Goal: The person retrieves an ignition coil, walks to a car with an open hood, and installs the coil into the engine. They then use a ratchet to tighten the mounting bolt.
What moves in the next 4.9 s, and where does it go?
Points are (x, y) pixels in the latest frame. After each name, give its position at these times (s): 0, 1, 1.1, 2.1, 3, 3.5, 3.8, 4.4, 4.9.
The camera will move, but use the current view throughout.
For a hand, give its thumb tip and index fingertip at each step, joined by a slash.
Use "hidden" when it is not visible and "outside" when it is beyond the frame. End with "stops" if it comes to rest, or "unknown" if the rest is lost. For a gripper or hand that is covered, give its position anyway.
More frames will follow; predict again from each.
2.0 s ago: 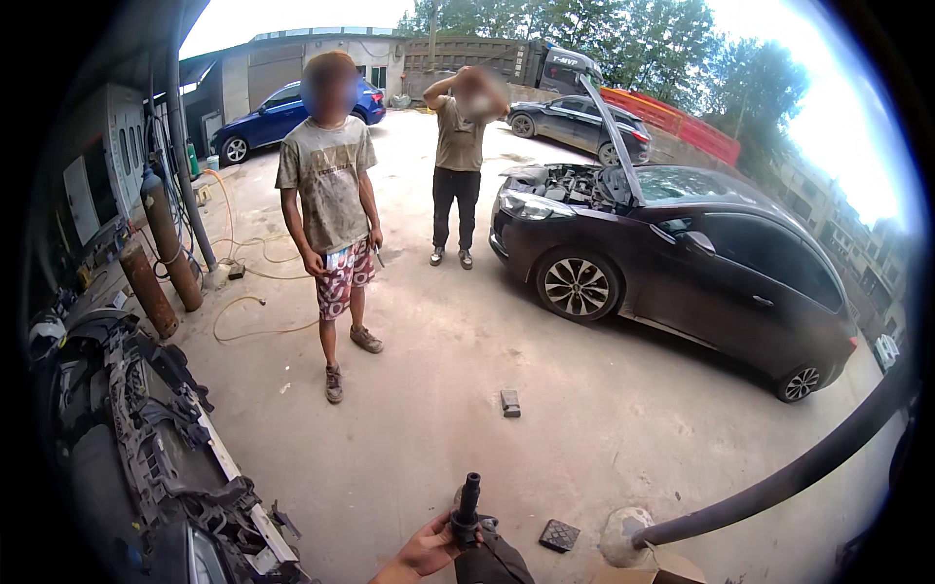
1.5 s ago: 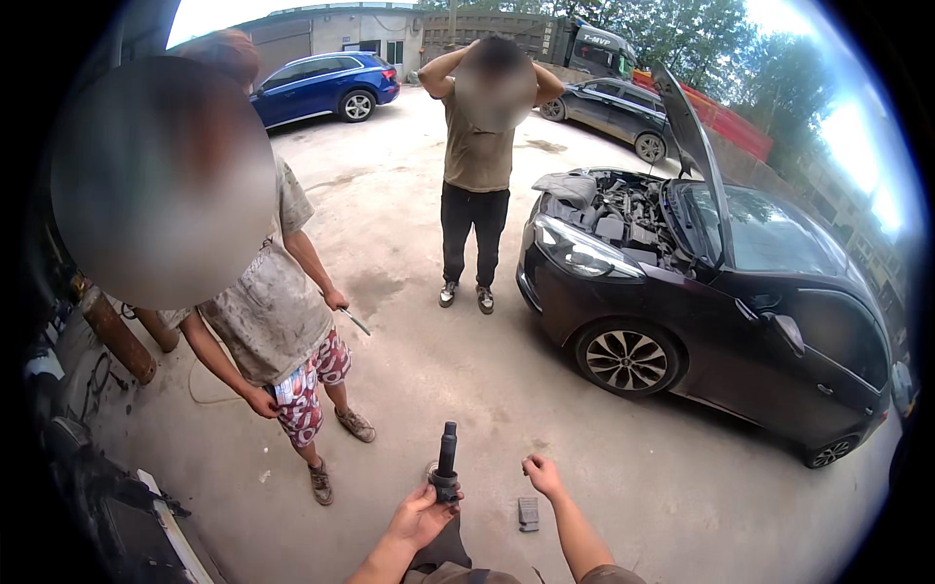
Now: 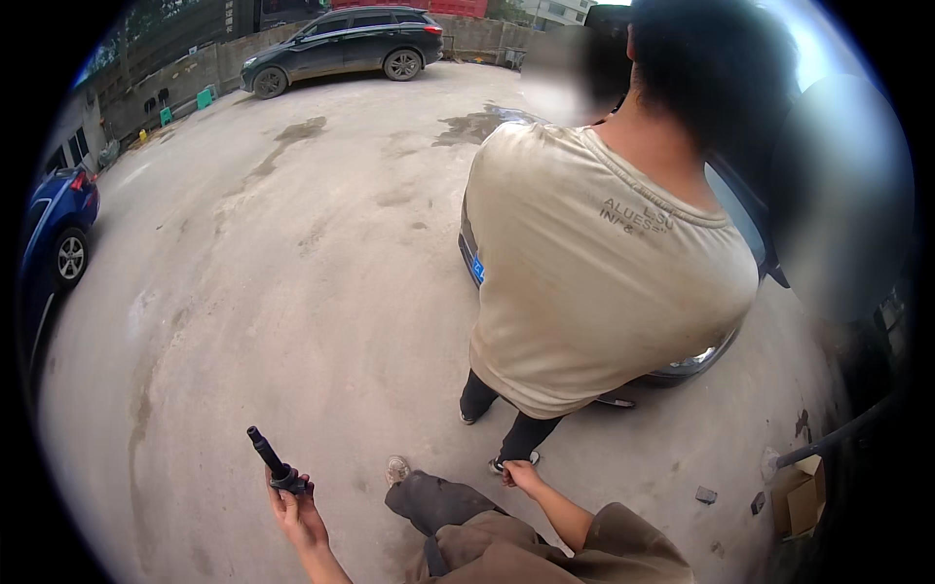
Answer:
black ignition coil: (276, 466) (484, 189) (492, 189) (546, 204) (549, 196) stops
left hand: (282, 488)/(274, 466) (474, 192)/(482, 190) (481, 192)/(489, 189) (541, 205)/(548, 207) (564, 170)/(570, 173) (595, 181)/(603, 178) (592, 174)/(601, 169) (618, 178)/(624, 178) (612, 176)/(614, 177)
right hand: (502, 462)/(500, 475) (479, 194)/(479, 201) (485, 194)/(485, 201) (540, 206)/(541, 220) (523, 202)/(521, 209) (603, 185)/(608, 183) (609, 192)/(612, 192) (624, 182)/(624, 185) (617, 183)/(619, 181)

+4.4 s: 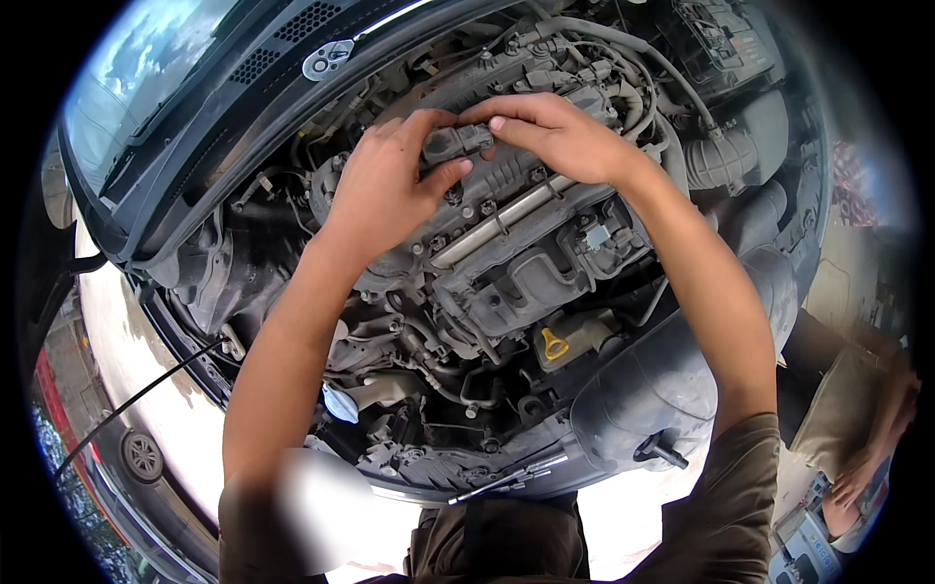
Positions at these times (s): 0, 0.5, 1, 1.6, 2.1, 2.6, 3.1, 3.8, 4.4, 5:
black ignition coil: (446, 145) (425, 177) (420, 185) (424, 181) (437, 180) (423, 184) (421, 181) (423, 166) (431, 198) (287, 281)
wiring connector with yellow seal: (478, 137) (461, 166) (454, 170) (452, 167) (450, 167) (449, 166) (443, 167) (444, 150) (452, 175) (493, 101)
left hand: (463, 164)/(446, 122) (453, 194)/(426, 170) (446, 192)/(425, 180) (446, 186)/(421, 170) (453, 186)/(426, 168) (448, 189)/(424, 166) (442, 196)/(413, 162) (440, 176)/(412, 158) (451, 202)/(421, 177) (273, 261)/(270, 247)
right hand: (488, 131)/(472, 122) (487, 169)/(455, 149) (477, 173)/(449, 156) (467, 173)/(448, 154) (462, 176)/(444, 156) (468, 170)/(445, 152) (451, 173)/(440, 156) (461, 153)/(439, 140) (460, 185)/(452, 165) (492, 127)/(483, 96)

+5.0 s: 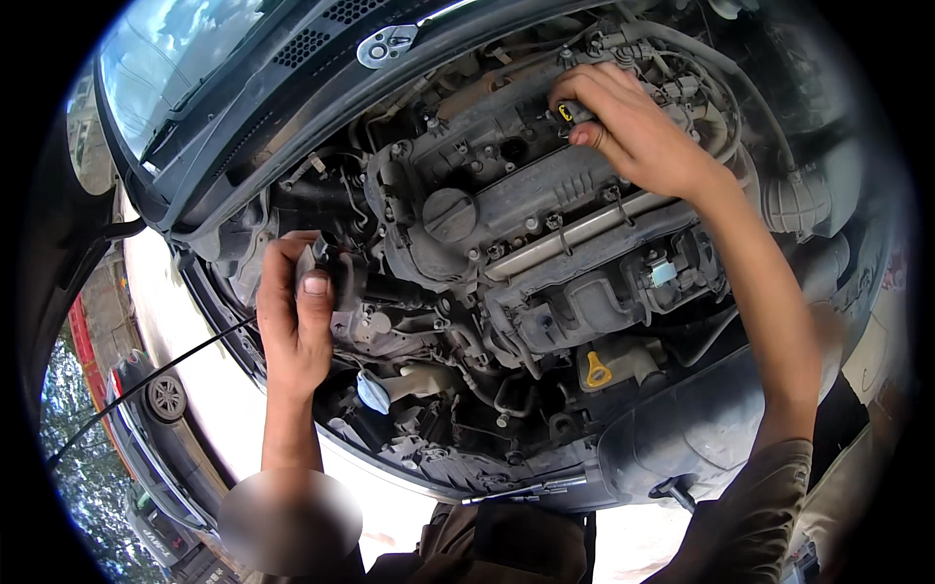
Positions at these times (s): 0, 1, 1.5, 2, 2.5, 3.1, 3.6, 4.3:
black ignition coil: (333, 274) (428, 398) (473, 134) (514, 102) (562, 102) (561, 112) (560, 110) (564, 92)
left hand: (316, 269)/(315, 247) (441, 361)/(430, 313) (491, 143)/(463, 99) (519, 131)/(516, 87) (545, 122)/(550, 85) (544, 131)/(545, 101) (540, 126)/(538, 100) (546, 98)/(548, 79)
right hand: (569, 142)/(562, 105) (704, 517)/(713, 501) (643, 249)/(648, 214) (567, 139)/(565, 100) (574, 132)/(573, 94) (556, 138)/(553, 103) (552, 138)/(546, 102) (572, 116)/(566, 96)

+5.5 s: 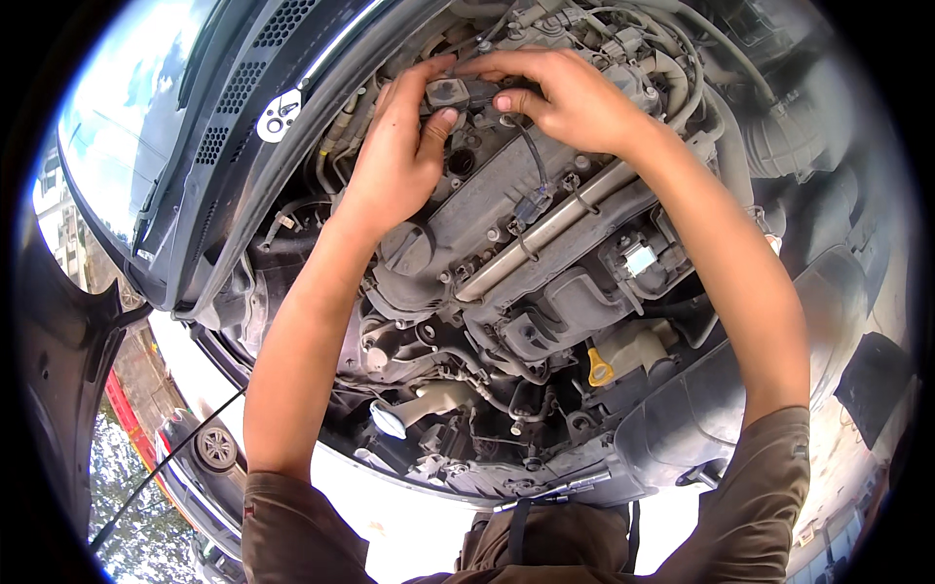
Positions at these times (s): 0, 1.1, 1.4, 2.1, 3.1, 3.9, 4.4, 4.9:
black ignition coil: (698, 476) (698, 476) (698, 476) (685, 452) (485, 567) (368, 380) (400, 276) (426, 200)
black ignition coil: (446, 95) (459, 152) (438, 144) (440, 125) stops
wiring connector with yellow seal: (484, 92) (482, 122) (482, 122) (482, 122) (482, 122) (482, 122) (482, 122) hidden
left hand: (449, 109)/(449, 62) (463, 173)/(472, 131) (455, 155)/(441, 105) (502, 554)/(499, 524) (469, 569)/(436, 521) (403, 390)/(374, 343) (434, 292)/(399, 250) (450, 221)/(425, 178)
right hand: (498, 97)/(471, 69) (780, 378)/(781, 354) (726, 481)/(751, 454) (687, 460)/(696, 444) (494, 568)/(481, 559) (521, 338)/(480, 300) (504, 185)/(490, 159) (512, 180)/(486, 159)

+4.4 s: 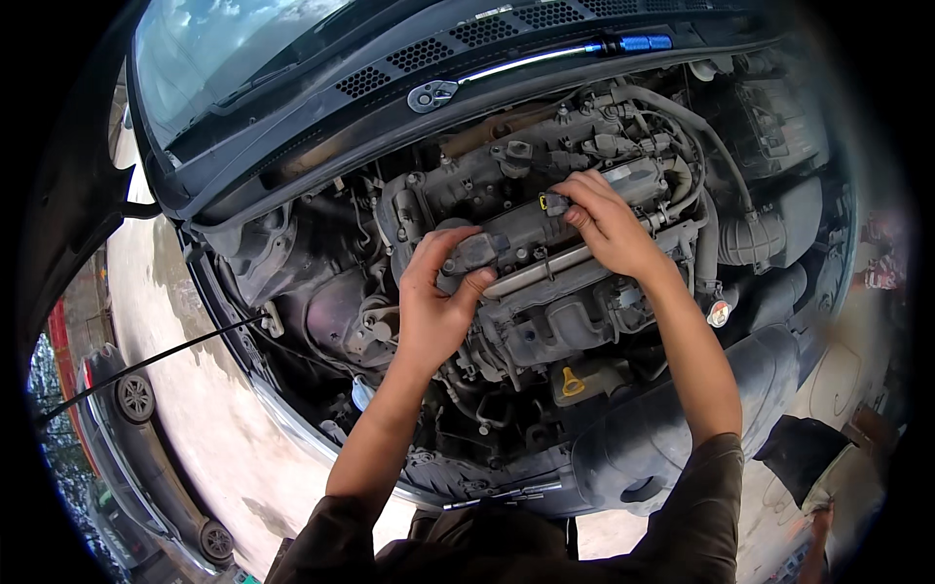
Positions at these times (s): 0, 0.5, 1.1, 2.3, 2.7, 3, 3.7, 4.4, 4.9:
black ignition coil: (473, 253) (514, 205) (534, 199) (524, 221) (543, 228) (541, 225) (522, 219) (519, 219) (513, 213)
wiring connector with yellow seal: (555, 203) (554, 204) (559, 205) (552, 216) (550, 219) (550, 221) (547, 226) (544, 228) (541, 221)
left hand: (492, 274)/(478, 234) (525, 225)/(517, 189) (529, 221)/(539, 182) (538, 243)/(527, 204) (548, 240)/(561, 211) (546, 238)/(552, 206) (538, 231)/(530, 208) (533, 234)/(527, 204) (529, 232)/(522, 199)
right hand: (561, 215)/(554, 194) (567, 213)/(554, 193) (574, 217)/(558, 192) (568, 230)/(552, 197) (565, 226)/(552, 196) (566, 224)/(551, 195) (572, 231)/(574, 223) (566, 231)/(561, 222) (563, 225)/(548, 210)

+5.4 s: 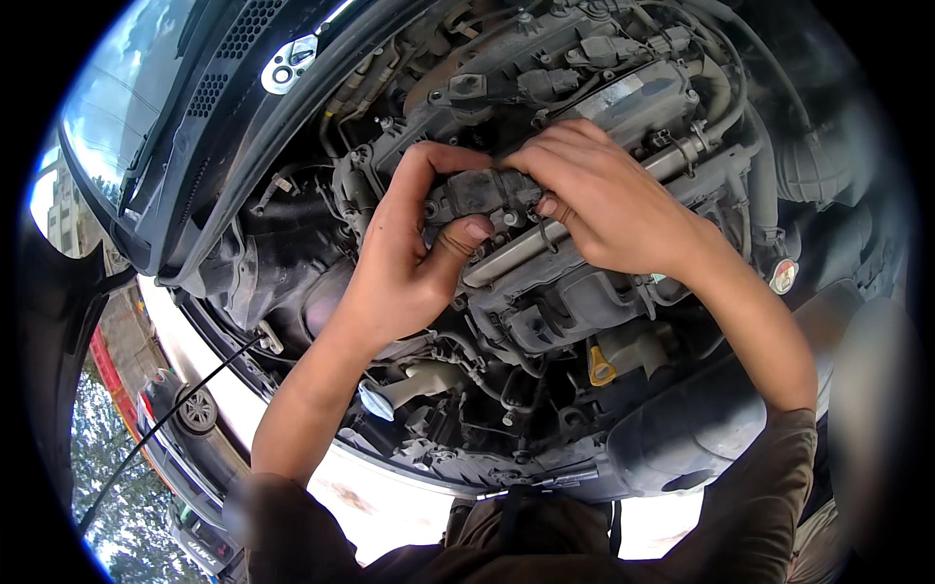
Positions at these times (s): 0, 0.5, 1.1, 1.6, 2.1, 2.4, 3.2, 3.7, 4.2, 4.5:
black ignition coil: (470, 194) (443, 200) (446, 208) (454, 198) (453, 209) (462, 191) (456, 227) (427, 191) (431, 190) (422, 173)
wiring connector with yellow seal: (520, 187) (491, 185) (495, 191) (507, 178) (496, 186) (503, 173) (499, 207) (481, 158) (492, 155) (481, 174)
left hand: (489, 222)/(473, 168) (461, 220)/(443, 173) (463, 229)/(444, 180) (472, 224)/(449, 175) (476, 228)/(444, 179) (484, 210)/(452, 164) (472, 250)/(454, 195) (450, 143)/(426, 105) (460, 142)/(453, 108) (456, 171)/(455, 125)
right hand: (541, 197)/(521, 168) (498, 205)/(493, 171) (494, 210)/(488, 170) (522, 200)/(508, 160) (521, 187)/(510, 169) (529, 182)/(516, 163) (512, 222)/(500, 181) (519, 104)/(523, 79) (514, 111)/(526, 93) (500, 125)/(493, 75)

